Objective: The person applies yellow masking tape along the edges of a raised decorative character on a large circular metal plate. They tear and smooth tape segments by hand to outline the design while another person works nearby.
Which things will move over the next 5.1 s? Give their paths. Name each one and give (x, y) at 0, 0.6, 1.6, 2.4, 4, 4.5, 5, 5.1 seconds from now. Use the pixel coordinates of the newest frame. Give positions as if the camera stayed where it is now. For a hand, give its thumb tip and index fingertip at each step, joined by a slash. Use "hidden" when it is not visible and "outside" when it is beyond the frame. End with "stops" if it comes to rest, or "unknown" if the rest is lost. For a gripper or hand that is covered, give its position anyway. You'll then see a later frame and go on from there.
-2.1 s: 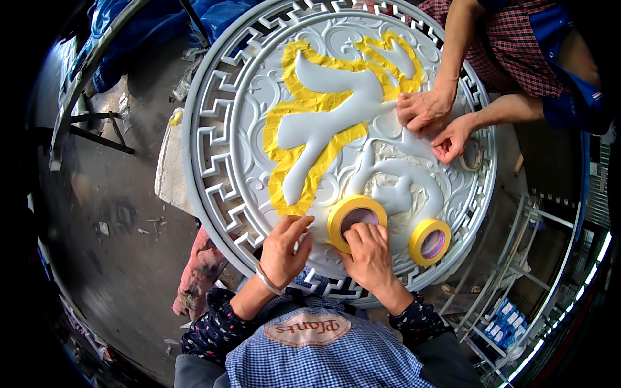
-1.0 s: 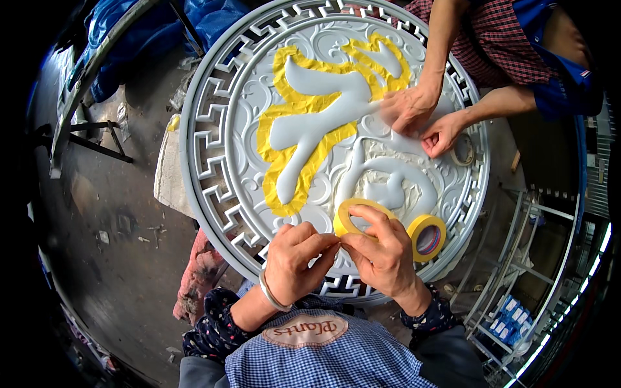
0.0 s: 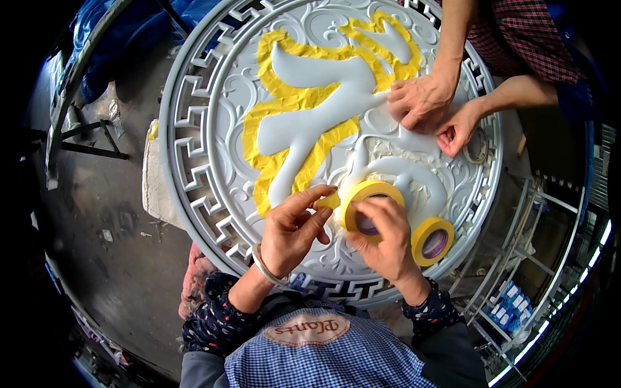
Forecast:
short yellow tape strip: (328, 202) (368, 138) (358, 126) stops
left hand: (330, 215)/(331, 190) (318, 156)/(327, 128) (339, 159)/(353, 125) (338, 156)/(356, 128) unknown
right hand: (348, 229)/(356, 202) (373, 139)/(378, 142) (365, 126)/(372, 130) stops

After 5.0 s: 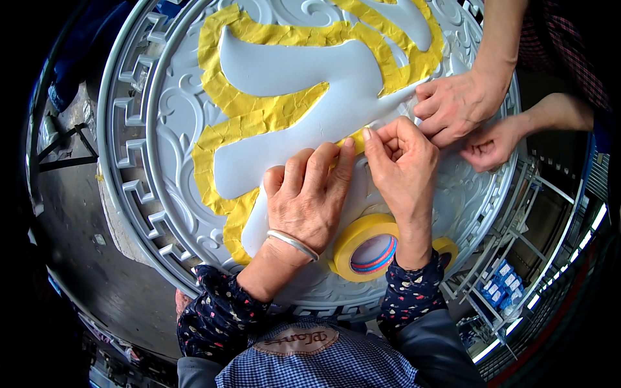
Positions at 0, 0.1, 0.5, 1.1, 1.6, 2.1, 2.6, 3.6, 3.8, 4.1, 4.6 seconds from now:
right hand: (365, 132)/(377, 145) (364, 131)/(377, 145) (367, 130)/(383, 144) (385, 166)/(363, 132) (374, 171)/(347, 138) (389, 167)/(369, 127) (391, 177)/(369, 141) (387, 179)/(351, 139) (379, 182)/(351, 144) (384, 174)/(363, 131) (400, 179)/(385, 143)

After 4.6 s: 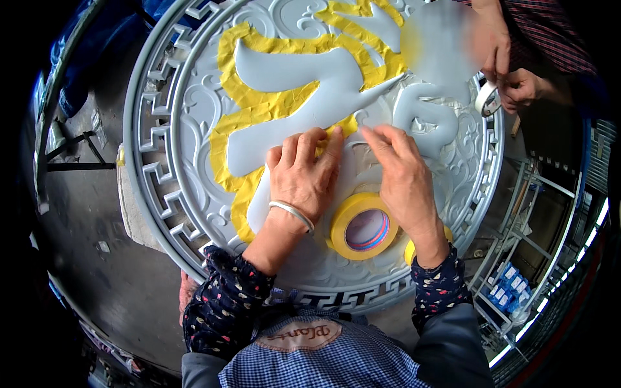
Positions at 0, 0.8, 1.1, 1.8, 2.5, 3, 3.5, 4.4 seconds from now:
yellow masking tape roll: (364, 226) (354, 246) (380, 247) (376, 242) (365, 236) (348, 232) (349, 239) (349, 239)
short yellow tape strip: hidden hidden (346, 292) (319, 285) (307, 258) (299, 239) (324, 241) (362, 229)
left hand: (328, 161)/(340, 131) (331, 275)/(330, 273) (327, 302)/(333, 304) (332, 289)/(329, 263) (278, 249)/(279, 241) (305, 245)/(305, 226) (324, 248)/(326, 209) (324, 214)/(337, 182)
right hand: (385, 162)/(368, 130) (349, 278)/(339, 262) (357, 279)/(348, 270) (354, 279)/(346, 275) (346, 277)/(336, 268) (337, 270)/(310, 254) (331, 247)/(335, 238) (373, 222)/(383, 219)

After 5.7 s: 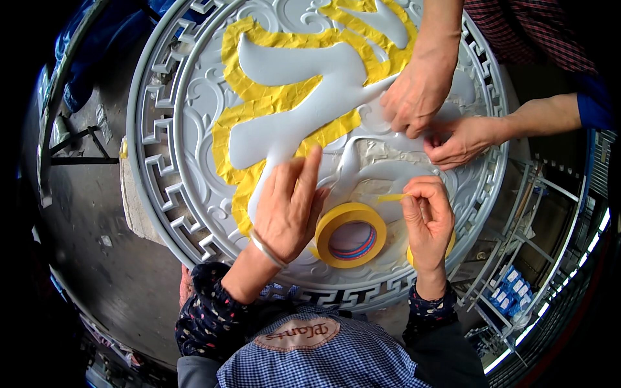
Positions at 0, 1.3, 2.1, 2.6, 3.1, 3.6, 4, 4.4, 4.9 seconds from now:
short yellow tape strip: (391, 198) (367, 146) (363, 115) stops
left hand: (319, 192)/(322, 148) (317, 184)/(332, 147) (334, 157)/(354, 119) stops
right hand: (401, 196)/(407, 196) (375, 147)/(382, 146) (372, 114)/(381, 115) (371, 112)/(381, 112) (371, 110)/(381, 111) (370, 110)/(381, 112) (369, 108)/(380, 110) (375, 106)/(387, 105) (382, 124)/(378, 105)

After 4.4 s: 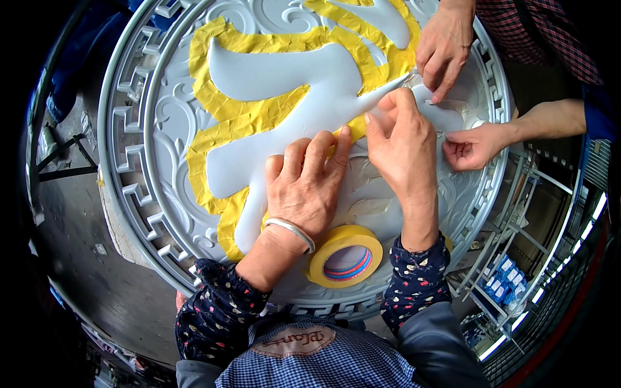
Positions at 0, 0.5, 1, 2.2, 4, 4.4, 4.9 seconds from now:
right hand: (370, 115)/(385, 115) (378, 137)/(374, 117) (361, 88)/(373, 94) (384, 118)/(368, 94) (386, 116)/(367, 96) (380, 120)/(368, 100) (380, 115)/(364, 103)

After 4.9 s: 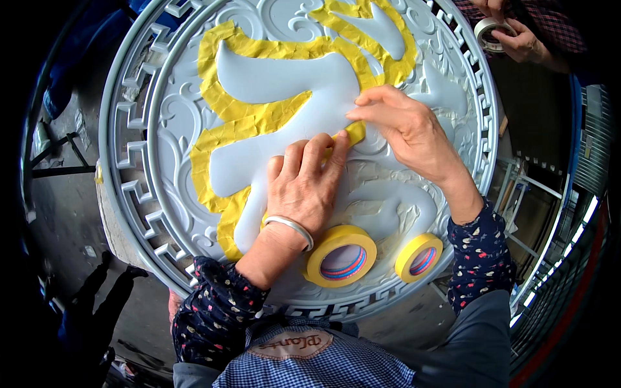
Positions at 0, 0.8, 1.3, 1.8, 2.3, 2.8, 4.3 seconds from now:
yellow masking tape roll: (341, 256) (341, 256) (341, 256) (333, 238) (291, 330) (269, 358) (292, 329)
left hand: (325, 174)/(344, 135) (323, 173)/(343, 134) (324, 168)/(345, 130) (262, 229)/(270, 204) (268, 347)/(267, 351) (246, 370)/(229, 375) (277, 355)/(273, 350)
right hand: (375, 121)/(360, 109) (385, 120)/(368, 99) (396, 163)/(387, 139) (320, 274)/(325, 253) (288, 355)/(274, 369) (266, 376)/(262, 377) (286, 359)/(285, 357)

